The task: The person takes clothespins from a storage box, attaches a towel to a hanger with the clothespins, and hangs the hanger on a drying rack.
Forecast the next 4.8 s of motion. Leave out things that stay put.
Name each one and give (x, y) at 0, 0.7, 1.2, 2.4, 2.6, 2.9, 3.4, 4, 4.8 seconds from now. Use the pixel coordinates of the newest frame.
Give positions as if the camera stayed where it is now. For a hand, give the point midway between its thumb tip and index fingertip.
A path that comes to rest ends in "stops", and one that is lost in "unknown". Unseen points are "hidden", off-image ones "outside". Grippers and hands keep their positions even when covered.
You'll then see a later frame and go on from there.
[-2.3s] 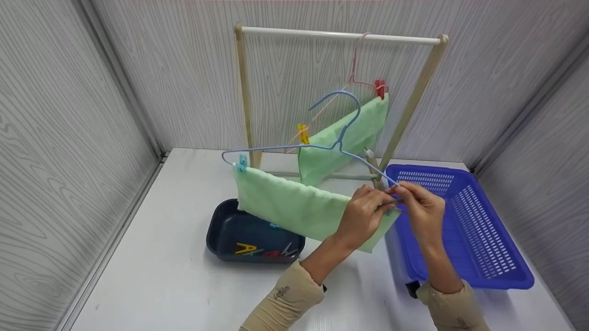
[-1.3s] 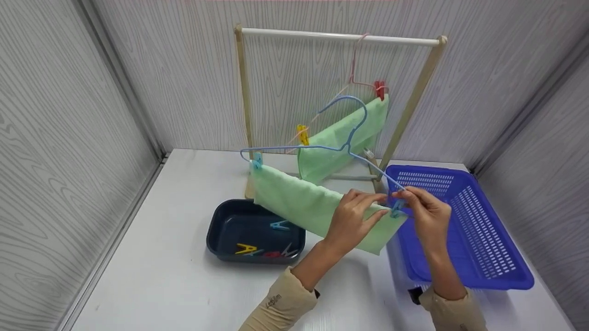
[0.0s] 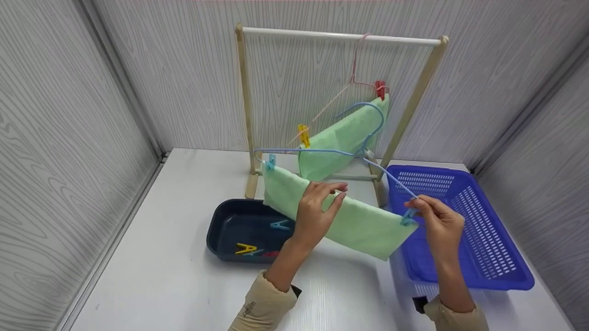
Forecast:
blue hanger with green towel and blue clothespins: (341, 215) (345, 219) (349, 221) (350, 220) stops
left hand: (342, 185) (320, 178) (307, 173) (302, 171) (301, 171) (300, 171) (292, 167) (265, 155) (268, 156)
right hand: (412, 195) (419, 201) (425, 203) (426, 203) (426, 203) (427, 205) (429, 205) stops

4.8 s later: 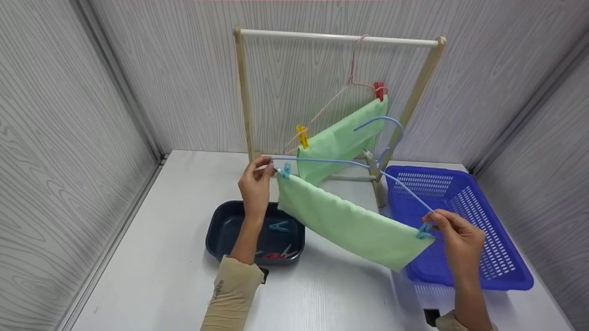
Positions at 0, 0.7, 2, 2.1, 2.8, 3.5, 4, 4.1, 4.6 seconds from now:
blue hanger with green towel and blue clothespins: (352, 223) (354, 230) (359, 238) (361, 238) (366, 238) (384, 231) (388, 221) (388, 219) (390, 211)
left hand: (267, 158) (268, 162) (276, 164) (277, 164) (285, 164) (311, 156) (322, 143) (323, 140) (327, 135)
right hand: (430, 209) (432, 227) (440, 238) (442, 237) (451, 236) (469, 230) (468, 212) (467, 208) (466, 199)

